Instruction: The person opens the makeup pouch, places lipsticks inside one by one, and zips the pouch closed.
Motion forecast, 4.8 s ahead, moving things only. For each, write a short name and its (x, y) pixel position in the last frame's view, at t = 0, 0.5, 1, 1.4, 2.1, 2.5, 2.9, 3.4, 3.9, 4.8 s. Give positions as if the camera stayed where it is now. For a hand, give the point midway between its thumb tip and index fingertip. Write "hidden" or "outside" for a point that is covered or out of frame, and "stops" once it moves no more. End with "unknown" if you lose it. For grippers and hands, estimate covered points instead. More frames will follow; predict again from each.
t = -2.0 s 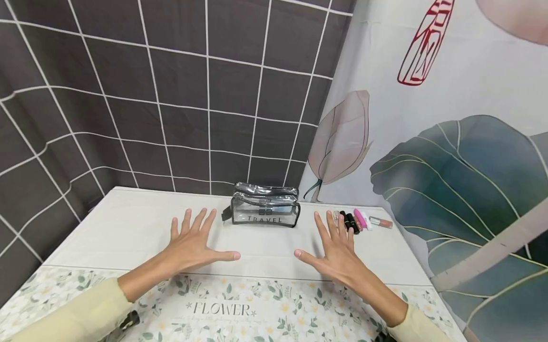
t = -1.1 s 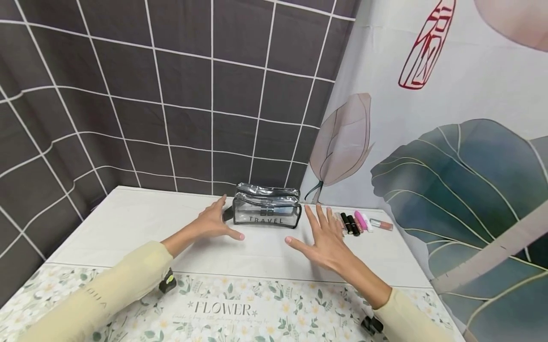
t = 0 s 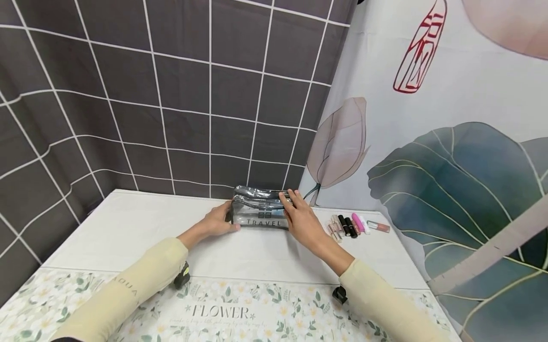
clear travel makeup pouch: (262, 209) (263, 208) (261, 205) (263, 203) (271, 203) (273, 203) (273, 202) (278, 204) stops
left hand: (240, 213) (240, 212) (240, 203) (242, 197) (254, 188) (260, 192) (263, 189) (270, 188) (272, 186) (271, 179)
right hand: (285, 203) (287, 202) (289, 199) (291, 200) (299, 201) (299, 201) (298, 203) (304, 177) (279, 179) (278, 184)

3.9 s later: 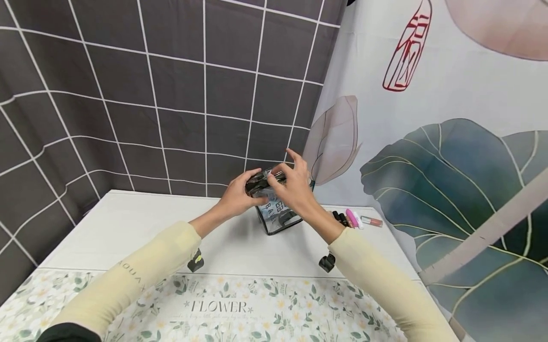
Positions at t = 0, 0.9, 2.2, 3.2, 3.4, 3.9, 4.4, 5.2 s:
left hand: (267, 184) (266, 177) (264, 179) (261, 180) (261, 180) (261, 180) (256, 181) (243, 193)
right hand: (274, 176) (274, 181) (289, 169) (299, 175) (300, 177) (302, 185) (306, 192) (317, 202)

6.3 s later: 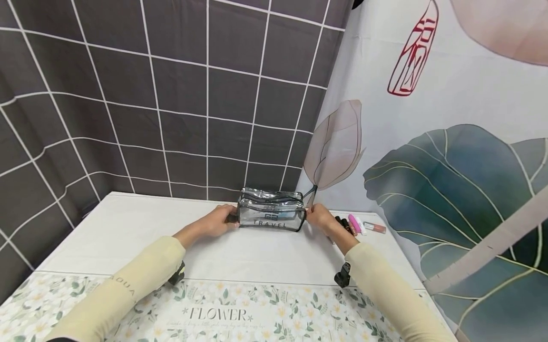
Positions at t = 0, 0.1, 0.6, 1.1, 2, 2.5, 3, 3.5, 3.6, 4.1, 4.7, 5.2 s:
left hand: (242, 218) (242, 219) (242, 218) (246, 190) (256, 197) stops
right hand: (313, 218) (311, 218) (309, 218) (311, 218) (329, 208) (339, 211) (348, 214) (367, 217) (371, 219) (381, 224) (384, 228) (386, 227)

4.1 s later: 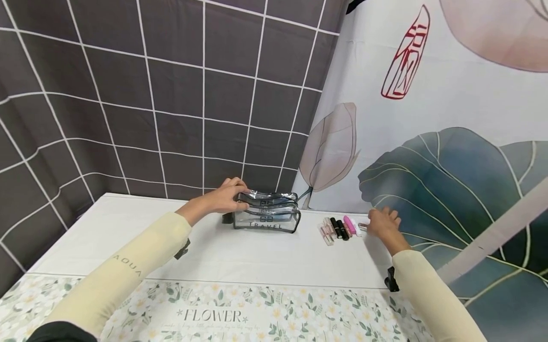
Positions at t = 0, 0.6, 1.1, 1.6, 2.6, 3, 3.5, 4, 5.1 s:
rose lip gloss with silver cap: (366, 227) (367, 228) (368, 227) (356, 207) (303, 193) (286, 194) (274, 198) (269, 200) (268, 227)
right hand: (376, 225) (378, 229) (381, 228) (366, 215) (311, 196) (294, 198) (281, 200) (274, 201) (289, 193)

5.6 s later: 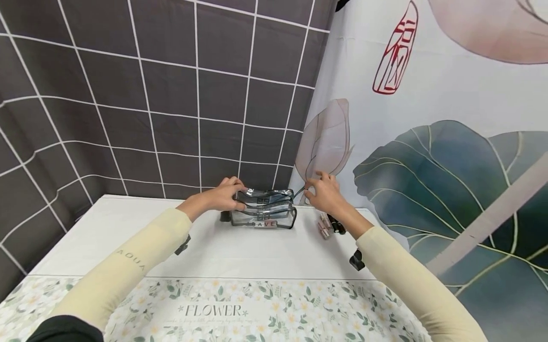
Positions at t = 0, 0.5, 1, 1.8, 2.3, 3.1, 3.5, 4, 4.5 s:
pale pink lipstick in clear case: (323, 230) (323, 230) (322, 229) (311, 226) (303, 188) (268, 192) (265, 201) hidden hidden
right hand: (309, 190) (324, 211) (330, 231) (324, 232) (312, 198) (280, 195) (276, 197) (279, 195) (298, 189)

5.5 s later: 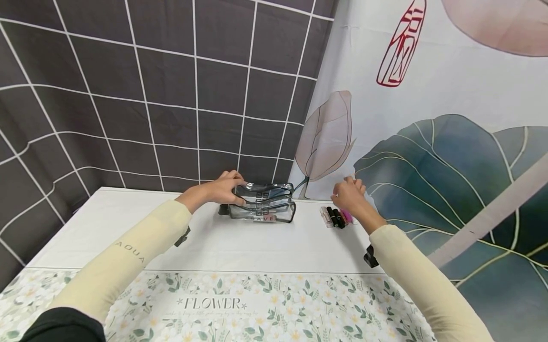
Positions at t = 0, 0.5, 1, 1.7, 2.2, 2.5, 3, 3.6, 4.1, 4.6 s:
white lip balm tube: hidden hidden (352, 217) (355, 203) (321, 182) (297, 182) (272, 182) (272, 212) stops
right hand: (338, 196) (354, 212) (360, 220) (361, 213) (332, 191) (307, 186) (282, 185) (284, 185) (313, 187) (340, 205)

